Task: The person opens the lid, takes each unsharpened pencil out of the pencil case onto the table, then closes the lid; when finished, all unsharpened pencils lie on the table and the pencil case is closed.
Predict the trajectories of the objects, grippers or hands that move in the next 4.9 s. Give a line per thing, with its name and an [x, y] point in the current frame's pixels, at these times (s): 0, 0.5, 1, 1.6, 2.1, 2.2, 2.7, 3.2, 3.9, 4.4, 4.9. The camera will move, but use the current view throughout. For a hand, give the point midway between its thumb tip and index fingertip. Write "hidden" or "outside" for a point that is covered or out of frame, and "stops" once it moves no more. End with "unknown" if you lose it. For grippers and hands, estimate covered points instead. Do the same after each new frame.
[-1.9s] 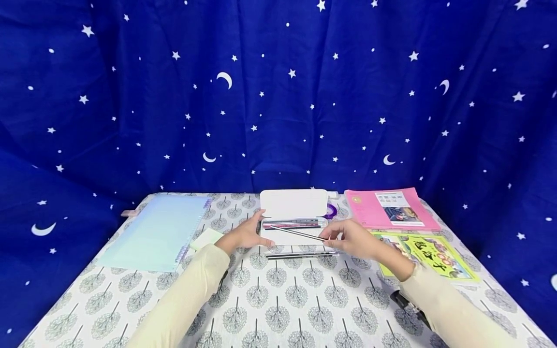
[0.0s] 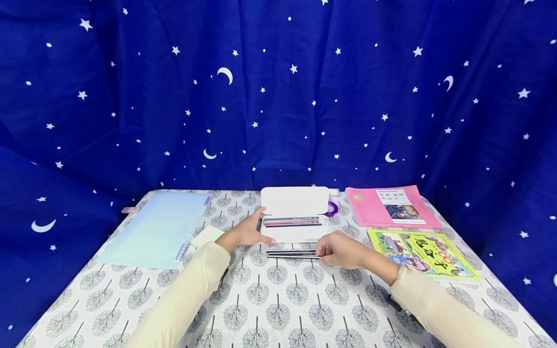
right hand: [329, 261] [330, 259] [331, 255] [331, 253] [331, 254] [331, 254] [327, 239] [318, 227] [315, 227] stops

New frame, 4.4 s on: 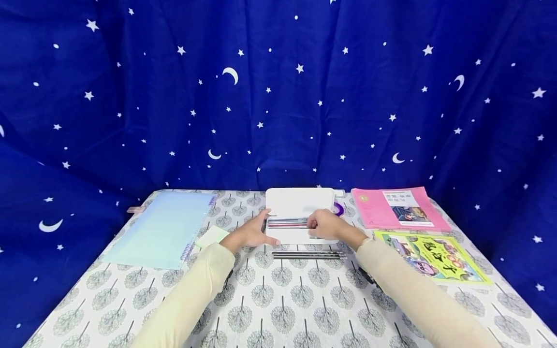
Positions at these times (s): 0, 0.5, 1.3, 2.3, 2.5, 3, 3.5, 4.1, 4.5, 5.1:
black pencil: [298, 227] [298, 226] [302, 225] [311, 257] [311, 259] stops
right hand: [318, 231] [318, 231] [324, 229] [337, 258] [336, 259] [332, 262] [331, 262] [330, 260] [326, 243] [322, 228]

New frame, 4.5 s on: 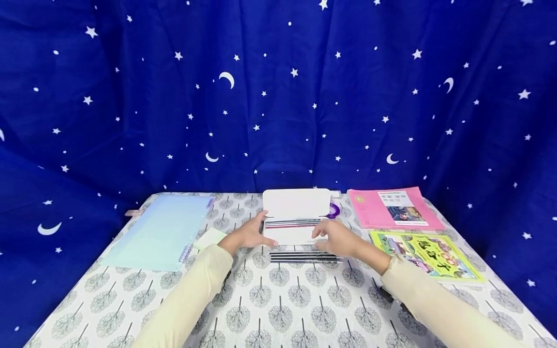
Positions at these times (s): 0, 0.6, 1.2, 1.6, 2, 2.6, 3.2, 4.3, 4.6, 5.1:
black pencil: [295, 227] [295, 227] [295, 227] [294, 227] [295, 228] [301, 227] [306, 237] [309, 260] stops
right hand: [322, 243] [319, 229] [315, 232] [313, 233] [313, 232] [320, 227] [328, 239] [331, 262] stops

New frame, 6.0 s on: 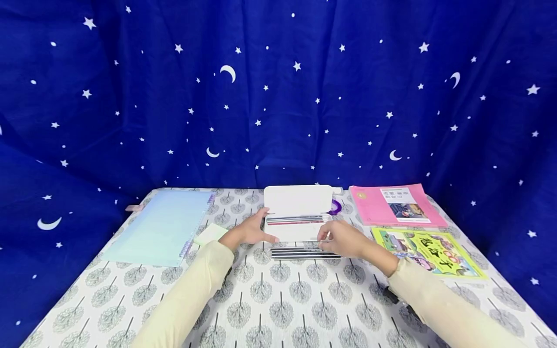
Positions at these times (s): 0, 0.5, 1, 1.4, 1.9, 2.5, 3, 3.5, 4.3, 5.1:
red pencil: [295, 223] [295, 223] [295, 223] [295, 223] [295, 223] [296, 225] [298, 225] [304, 239] [308, 259] [307, 261]
right hand: [329, 245] [320, 229] [319, 225] [317, 228] [315, 228] [316, 228] [321, 229] [330, 245] [330, 262] [329, 261]

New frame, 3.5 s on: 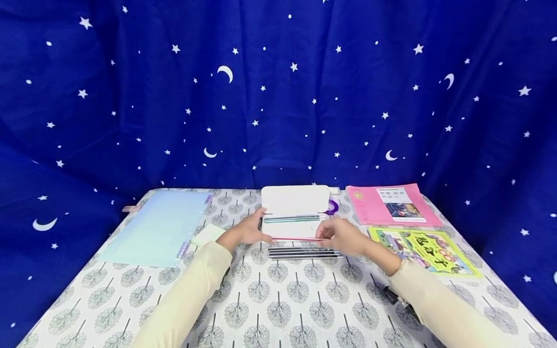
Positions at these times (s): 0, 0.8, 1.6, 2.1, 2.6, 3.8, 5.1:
red pencil: [301, 239] [305, 259] stops
right hand: [327, 245] [327, 262] [327, 260] [320, 245] [311, 229] [312, 227] [318, 229]

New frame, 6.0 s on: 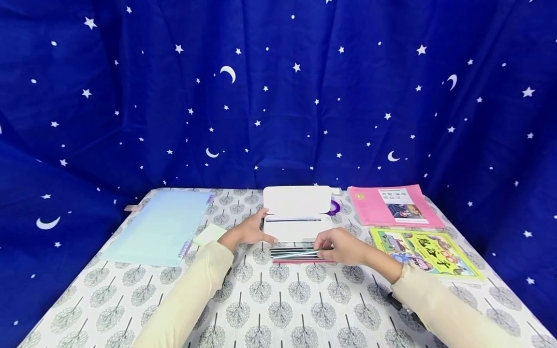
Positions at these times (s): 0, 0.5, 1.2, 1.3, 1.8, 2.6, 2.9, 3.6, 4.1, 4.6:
dark blue pencil: [294, 220] [294, 220] [294, 220] [294, 220] [294, 220] [294, 220] [294, 222] [295, 222] [296, 223] [302, 229]
right hand: [327, 254] [328, 264] [329, 265] [328, 264] [323, 259] [314, 225] [314, 225] [314, 230] [313, 229] [324, 232]

